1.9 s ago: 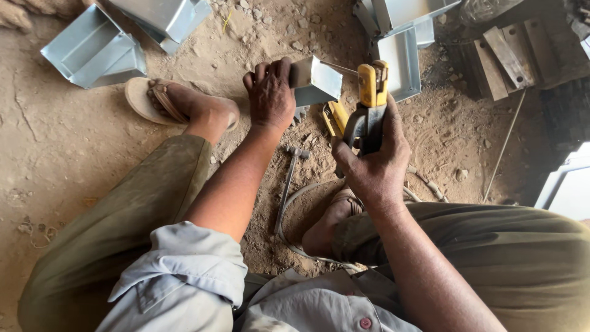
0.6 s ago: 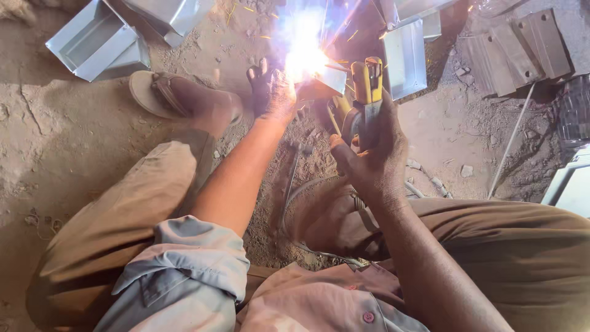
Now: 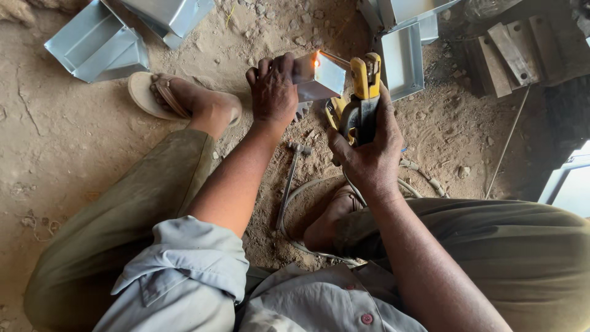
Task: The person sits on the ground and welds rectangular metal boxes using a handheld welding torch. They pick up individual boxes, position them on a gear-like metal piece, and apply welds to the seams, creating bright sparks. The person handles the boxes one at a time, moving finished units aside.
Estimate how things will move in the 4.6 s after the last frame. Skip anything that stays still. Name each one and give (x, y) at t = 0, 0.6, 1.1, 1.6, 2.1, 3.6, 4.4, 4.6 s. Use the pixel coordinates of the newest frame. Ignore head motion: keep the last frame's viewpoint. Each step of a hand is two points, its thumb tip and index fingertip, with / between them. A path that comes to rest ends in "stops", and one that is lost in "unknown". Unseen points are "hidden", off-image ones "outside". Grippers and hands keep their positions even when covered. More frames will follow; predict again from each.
yellow and black welding electrode holder: (363, 96) (363, 96) (368, 93) (381, 96) (437, 114) (359, 56) (365, 98) (371, 90)
rectangular sheet-metal box: (318, 76) (322, 77) (318, 76) (321, 75) (305, 61) (315, 3) stops
left hand: (295, 80)/(292, 63) (296, 79)/(288, 58) (293, 76)/(292, 60) (290, 76)/(289, 64) (286, 52)/(287, 64) (255, 206)/(256, 186) (256, 181)/(235, 130) (256, 178)/(242, 135)
right hand: (330, 131)/(372, 77) (337, 135)/(373, 76) (336, 130)/(379, 77) (345, 133)/(386, 84) (405, 116)/(415, 120) (356, 116)/(361, 73) (378, 137)/(370, 106) (383, 120)/(377, 97)

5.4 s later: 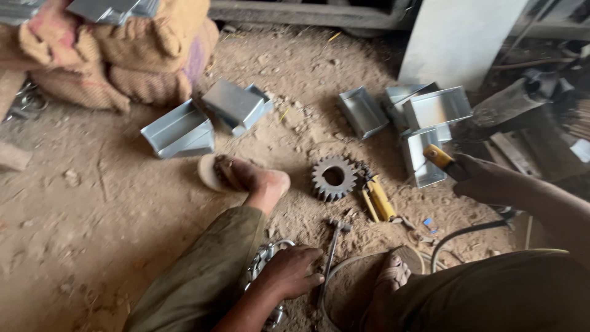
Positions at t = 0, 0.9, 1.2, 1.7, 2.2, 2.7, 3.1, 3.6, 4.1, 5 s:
yellow and black welding electrode holder: (449, 164) (445, 168) (445, 169) (446, 174) (446, 169) (437, 173) (435, 173) (450, 174) (454, 174) (499, 171)
rectangular sheet-metal box: (173, 128) (173, 128) (173, 128) (173, 128) (173, 128) (173, 128) (173, 128) (173, 128) (173, 128) (156, 125)
left hand: (323, 281)/(318, 250) (322, 285)/(316, 254) (321, 285)/(316, 256) (319, 285)/(315, 256) (319, 283)/(315, 253) (310, 281)/(308, 253) (311, 282)/(307, 255) (321, 286)/(318, 256) (326, 291)/(320, 260) (183, 143)/(173, 127)
right hand: (452, 192)/(449, 166) (452, 192)/(443, 168) (455, 195)/(444, 165) (461, 196)/(451, 183) (459, 192)/(446, 167) (458, 194)/(441, 173) (457, 196)/(437, 169) (464, 198)/(447, 169) (475, 200)/(457, 167) (501, 196)/(492, 182)

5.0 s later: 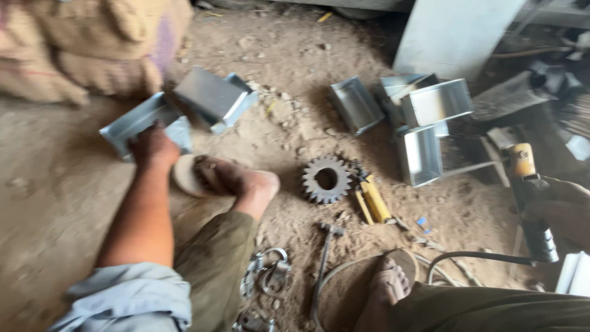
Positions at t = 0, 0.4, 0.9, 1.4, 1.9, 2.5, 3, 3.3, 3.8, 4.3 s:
yellow and black welding electrode holder: (526, 183) (550, 166) (460, 197) (419, 192) (399, 183) (391, 184) stops
rectangular sheet-metal box: (136, 124) (164, 118) (312, 164) (334, 155) stops
left hand: (169, 141)/(158, 123) (156, 123)/(156, 115) (308, 146)/(307, 143) (319, 165)/(313, 143) (317, 173)/(309, 143) (312, 177)/(306, 144) (315, 177)/(308, 143) stops
right hand: (527, 213)/(517, 194) (536, 198)/(517, 193) (465, 208)/(435, 200) (399, 203)/(402, 197) (383, 204)/(397, 186) (371, 205)/(386, 186) (378, 205)/(386, 183) (377, 205)/(391, 184) (372, 206)/(385, 187) (373, 205)/(385, 185)

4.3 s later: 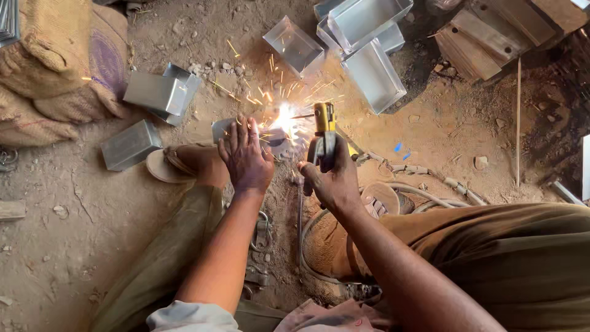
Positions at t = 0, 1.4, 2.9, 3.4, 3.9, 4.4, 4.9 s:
yellow and black welding electrode holder: (324, 135) (328, 134) (353, 123) (337, 125) (333, 126) (332, 126) (341, 123)
rectangular sheet-metal box: (253, 130) (259, 122) (256, 110) stops
left hand: (268, 146)/(249, 117) (258, 138)/(244, 108) (248, 109)/(247, 108) (253, 111)/(258, 127) (254, 112)/(257, 130) (254, 113)/(257, 131) (255, 111)/(257, 121)
right hand: (304, 165)/(319, 139) (309, 166)/(335, 133) (326, 149)/(347, 129) (316, 156)/(340, 126) (313, 158)/(335, 133) (312, 158)/(333, 131) (321, 155)/(341, 126)

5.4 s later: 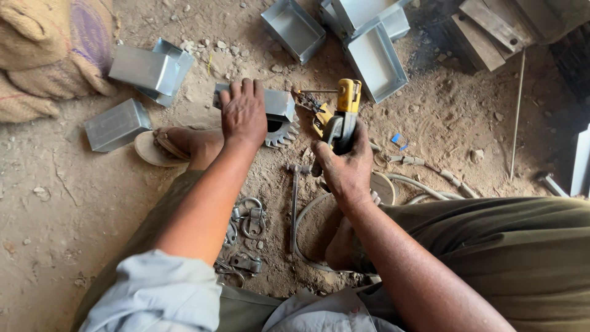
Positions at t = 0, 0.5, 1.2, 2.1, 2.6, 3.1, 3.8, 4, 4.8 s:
yellow and black welding electrode holder: (347, 114) (347, 95) (295, 116) (288, 116) (287, 115) (295, 110) (308, 106) (342, 92) (373, 89)
rectangular sheet-metal box: (258, 102) (266, 95) (268, 102) (269, 102) (270, 101) (271, 100) (274, 97) (269, 102) (257, 104)
left hand: (253, 105)/(253, 88) (245, 98)/(235, 89) (247, 104)/(238, 93) (250, 106)/(242, 92) (250, 103)/(239, 89) (252, 102)/(243, 86) (248, 103)/(243, 90) (249, 89)/(246, 91) (264, 127)/(265, 119)
right hand: (322, 145)/(343, 121) (318, 135)/(343, 97) (277, 160)/(301, 101) (273, 163)/(292, 102) (273, 161)/(288, 121) (274, 154)/(300, 97) (280, 145)/(309, 93) (305, 131)/(345, 88) (334, 119)/(375, 89)

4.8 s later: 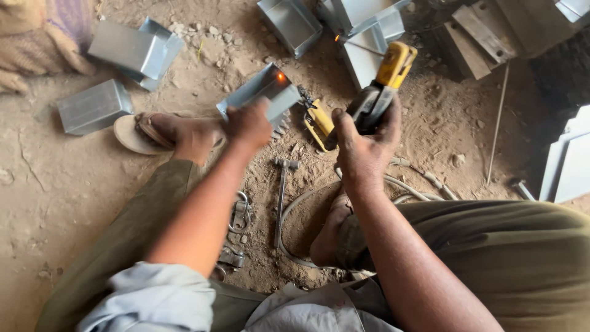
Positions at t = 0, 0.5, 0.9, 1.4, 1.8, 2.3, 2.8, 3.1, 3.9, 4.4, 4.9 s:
yellow and black welding electrode holder: (383, 89) (335, 108) (331, 108) (332, 108) (339, 104) (331, 108) (331, 111) (329, 111) (538, 76) (494, 97) (397, 96)
rectangular sheet-metal box: (259, 97) (268, 100) (269, 100) (267, 101) (269, 100) (268, 99) (268, 100) (268, 98) (260, 122) (276, 109) (246, 95)
left hand: (264, 120)/(266, 112) (251, 94)/(256, 82) (252, 96)/(257, 79) (253, 100)/(257, 80) (252, 97)/(258, 79) (251, 92)/(254, 77) (253, 99)/(255, 77) (253, 95)/(256, 78) (261, 112)/(265, 116) (256, 101)/(263, 99) (240, 93)/(242, 95)
right hand: (343, 115)/(385, 89) (316, 140)/(343, 107) (310, 139)/(331, 106) (310, 142)/(328, 108) (315, 134)/(337, 105) (310, 141)/(332, 111) (310, 145)/(331, 111) (309, 143)/(328, 112) (459, 125)/(500, 91) (454, 126)/(467, 107) (361, 114)/(377, 107)

